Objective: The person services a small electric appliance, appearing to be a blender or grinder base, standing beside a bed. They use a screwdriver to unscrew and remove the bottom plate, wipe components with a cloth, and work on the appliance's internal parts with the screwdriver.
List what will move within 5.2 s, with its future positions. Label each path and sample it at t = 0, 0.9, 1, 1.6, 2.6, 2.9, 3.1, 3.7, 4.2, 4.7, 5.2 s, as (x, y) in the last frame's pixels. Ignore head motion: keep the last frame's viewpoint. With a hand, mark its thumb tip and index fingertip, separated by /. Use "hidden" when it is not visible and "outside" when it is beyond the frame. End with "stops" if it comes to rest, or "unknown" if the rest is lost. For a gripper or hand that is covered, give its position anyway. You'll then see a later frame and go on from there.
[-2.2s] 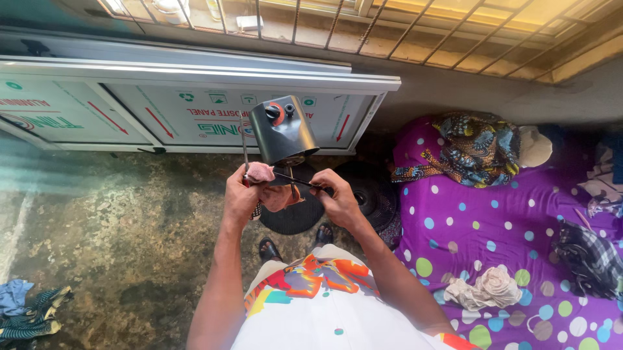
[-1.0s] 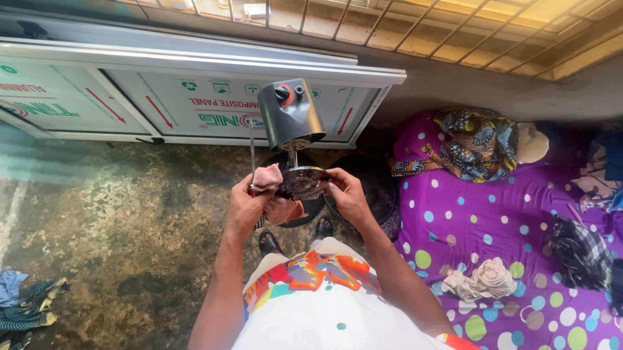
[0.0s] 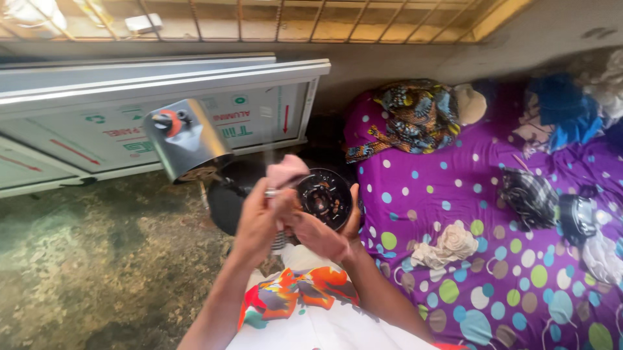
black round vented cover plate: (322, 199) (306, 195) (294, 195) (295, 193) (301, 190) (297, 188) (313, 206) (313, 193) (312, 192) (305, 191) (301, 198)
pink cloth: (297, 199) (290, 182) (303, 185) (303, 201) (319, 220) (330, 198) (313, 178) (306, 216) (311, 225) (321, 228) (322, 229)
screwdriver with patterned handle: (272, 192) (280, 183) (298, 181) (296, 203) (321, 228) (324, 207) (306, 185) (307, 221) (312, 236) (319, 244) (324, 248)
left hand: (289, 191)/(291, 183) (295, 196)/(287, 175) (309, 197)/(305, 179) (300, 218)/(297, 202) (312, 239)/(318, 223) (328, 217)/(327, 193) (311, 192)/(303, 169) (303, 237)/(297, 227) (298, 246)/(300, 237) (310, 246)/(314, 235) (315, 251)/(315, 240)
right hand: (357, 184)/(313, 183) (333, 175)/(293, 178) (328, 171)/(290, 178) (333, 177)/(286, 187) (344, 172)/(289, 190) (344, 176)/(306, 178) (340, 185)/(308, 177) (353, 185)/(311, 180) (351, 176)/(318, 173) (341, 172)/(304, 182) (334, 175)/(305, 183)

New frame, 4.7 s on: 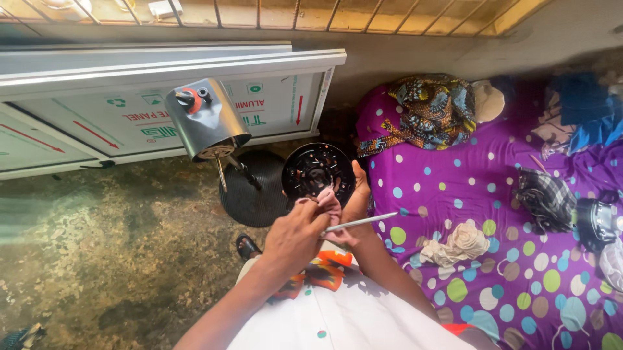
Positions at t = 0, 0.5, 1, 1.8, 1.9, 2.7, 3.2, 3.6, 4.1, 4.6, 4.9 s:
black round vented cover plate: (317, 177) (313, 184) (300, 189) (296, 188) (297, 184) (311, 192) (316, 186) (318, 193) (326, 175) (331, 170) (335, 157)
pink cloth: (332, 214) (333, 216) (333, 174) (321, 177) (329, 183) (322, 175) (288, 175) (282, 176) (285, 187) (291, 181) (302, 185)
screwdriver with patterned handle: (329, 229) (334, 234) (325, 178) (313, 181) (319, 191) (312, 179) (275, 171) (264, 177) (271, 186) (278, 185) (289, 191)
left hand: (321, 231)/(325, 221) (325, 237)/(325, 226) (332, 187)/(327, 171) (320, 184)/(315, 170) (328, 194)/(322, 180) (308, 191)/(325, 165) (295, 180)/(294, 181) (288, 178)/(287, 177) (295, 188)/(296, 191) (300, 186)/(300, 187) (309, 189)/(310, 193)
right hand: (354, 160)/(317, 169) (347, 163)/(318, 169) (339, 176)/(314, 161) (336, 173)/(307, 164) (343, 170)/(324, 175) (309, 187)/(305, 172) (321, 191)/(309, 184) (335, 178)/(322, 173) (351, 163)/(335, 155) (356, 158)/(342, 149) (359, 153)/(347, 140)

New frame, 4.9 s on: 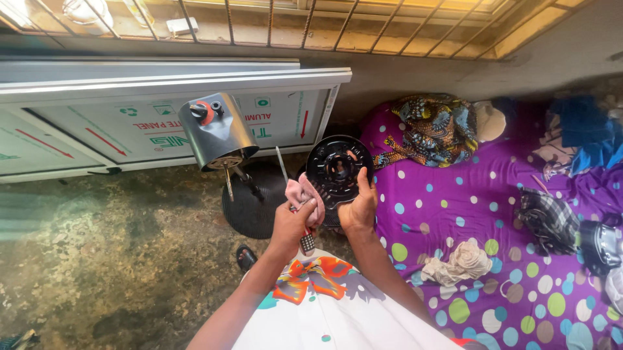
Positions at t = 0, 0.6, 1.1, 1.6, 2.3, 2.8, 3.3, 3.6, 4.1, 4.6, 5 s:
black round vented cover plate: (339, 170) (339, 167) (333, 180) (325, 195) (349, 187) (328, 200) (330, 206) (324, 204) (319, 208) (316, 193) (322, 191)
pink cloth: (306, 197) (307, 194) (294, 187) (294, 186) (283, 177) (299, 185) (306, 181) (291, 170) (330, 182) (345, 196) (301, 177)
screwdriver with patterned handle: (293, 202) (296, 202) (281, 193) (288, 193) (272, 192) (285, 194) (290, 188) (280, 180) (325, 188) (338, 214) (296, 192)
left hand: (313, 202)/(313, 205) (316, 196)/(317, 199) (301, 199)/(305, 195) (303, 195)/(295, 189) (293, 186)/(296, 187) (311, 195)/(310, 196) (312, 187)/(306, 186) (300, 182)/(290, 170) (327, 202)/(329, 179) (340, 227)/(348, 202) (300, 197)/(298, 179)
right hand: (363, 168)/(352, 154) (363, 167)/(357, 153) (358, 175)/(348, 169) (345, 194)/(340, 192) (373, 181)/(363, 176) (333, 194)/(330, 178) (342, 199)/(327, 196) (358, 193)/(334, 177) (340, 195)/(318, 186) (363, 187)/(332, 188) (355, 179)/(331, 163)

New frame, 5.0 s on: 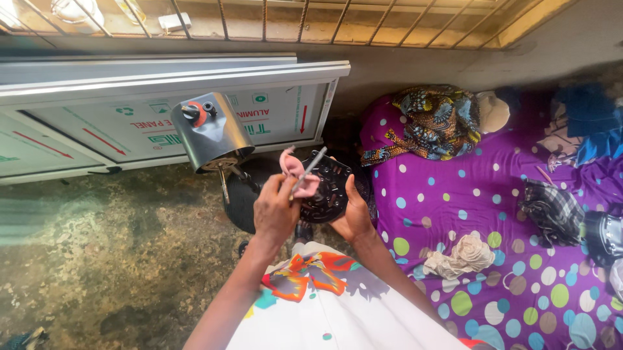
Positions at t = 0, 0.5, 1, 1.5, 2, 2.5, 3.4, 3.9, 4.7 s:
black round vented cover plate: (321, 190) (315, 177) (327, 185) (327, 196) (297, 210) (285, 244) (357, 212) (332, 196) (325, 170)
pink cloth: (299, 175) (338, 198) (302, 176) (309, 178) (324, 193) (299, 260) (293, 250) (307, 251) (298, 261)
screwdriver with patterned handle: (294, 191) (338, 216) (295, 193) (305, 192) (329, 204) (302, 273) (283, 246) (293, 250) (281, 264)
left hand: (299, 195)/(296, 178) (339, 226)/(341, 203) (299, 197)/(300, 179) (307, 201)/(309, 177) (323, 216)/(325, 202) (298, 282)/(304, 269) (295, 248)/(293, 248) (306, 251)/(305, 248) (297, 268)/(297, 264)
right hand: (354, 176)/(329, 160) (357, 164)/(309, 175) (362, 170)/(339, 156) (363, 183)/(338, 170) (343, 198)/(333, 204) (325, 251)/(303, 262) (349, 236)/(351, 230) (322, 223)/(318, 212) (341, 237)/(338, 239)

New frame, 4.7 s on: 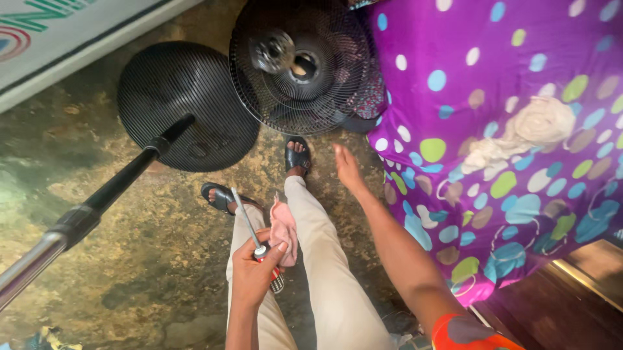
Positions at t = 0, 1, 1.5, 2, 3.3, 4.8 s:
pink cloth: (283, 232) (247, 246) (180, 290) outside outside hidden
screwdriver with patterned handle: (259, 248) (183, 314) outside outside outside outside
left hand: (284, 247)/(282, 236) (205, 315)/(196, 297) outside/(103, 339) outside outside outside
right hand: (334, 144)/(329, 141) (255, 220)/(241, 236) (141, 291)/(135, 270) outside outside unknown

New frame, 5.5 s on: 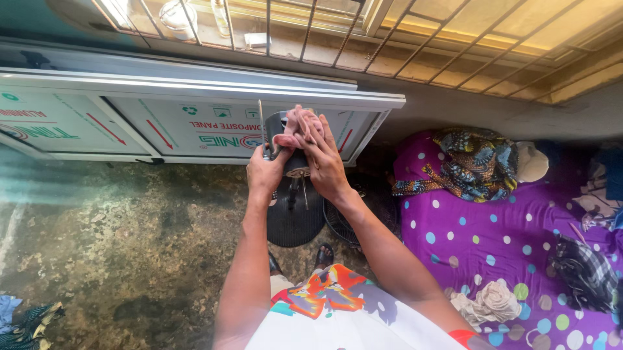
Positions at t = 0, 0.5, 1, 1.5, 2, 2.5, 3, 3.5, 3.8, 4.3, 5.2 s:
pink cloth: (295, 129) (304, 142) (289, 152) (322, 125) (317, 114) (337, 120) (332, 119) (318, 121) (311, 116) (310, 109) (315, 120)
dark grey fan motor housing with orange dial: (291, 143) (296, 141) (297, 143) (300, 144) (299, 145) (306, 145) (296, 143) stops
right hand: (308, 150)/(296, 133) (322, 154)/(314, 150) (300, 157)/(293, 138) (319, 135)/(324, 117) (308, 116)/(307, 110) (305, 128)/(315, 123) (306, 119)/(300, 113) (308, 135)/(312, 111) (295, 129)/(306, 111) (299, 116)/(303, 109) (319, 116)/(305, 117)

